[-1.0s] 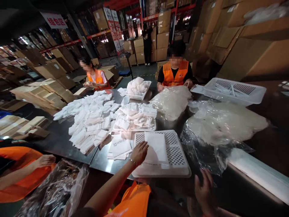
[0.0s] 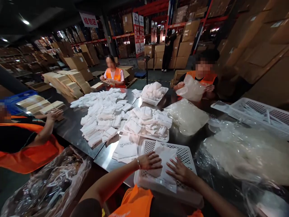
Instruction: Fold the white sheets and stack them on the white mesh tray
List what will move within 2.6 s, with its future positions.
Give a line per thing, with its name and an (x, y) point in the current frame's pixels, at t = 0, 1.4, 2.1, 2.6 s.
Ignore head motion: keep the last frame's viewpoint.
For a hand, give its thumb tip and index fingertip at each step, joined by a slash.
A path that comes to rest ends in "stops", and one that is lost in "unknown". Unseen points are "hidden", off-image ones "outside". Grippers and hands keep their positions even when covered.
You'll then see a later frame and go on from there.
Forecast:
white sheet: (164, 166) (166, 160) stops
left hand: (154, 168)/(161, 168) (154, 157)/(155, 156) (154, 152)/(155, 157) (150, 153)/(152, 149)
right hand: (174, 174)/(165, 173) (178, 167)/(175, 168) (178, 159)/(177, 166) (177, 159)/(178, 159)

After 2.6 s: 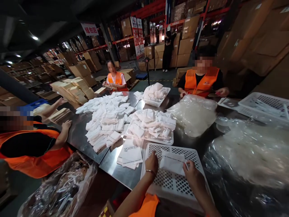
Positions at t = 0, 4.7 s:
white sheet: (173, 163) (194, 171)
white printed paper pouch: (131, 151) (161, 156)
left hand: (155, 157)/(156, 153) (162, 166)/(166, 164)
right hand: (184, 163)/(185, 163) (199, 184)/(197, 178)

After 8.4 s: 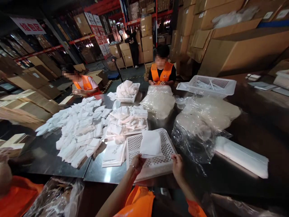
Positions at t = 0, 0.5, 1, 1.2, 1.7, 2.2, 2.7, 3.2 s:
white sheet: hidden (157, 139) (153, 144) (153, 146) (152, 145) (154, 146) (152, 146) (151, 145)

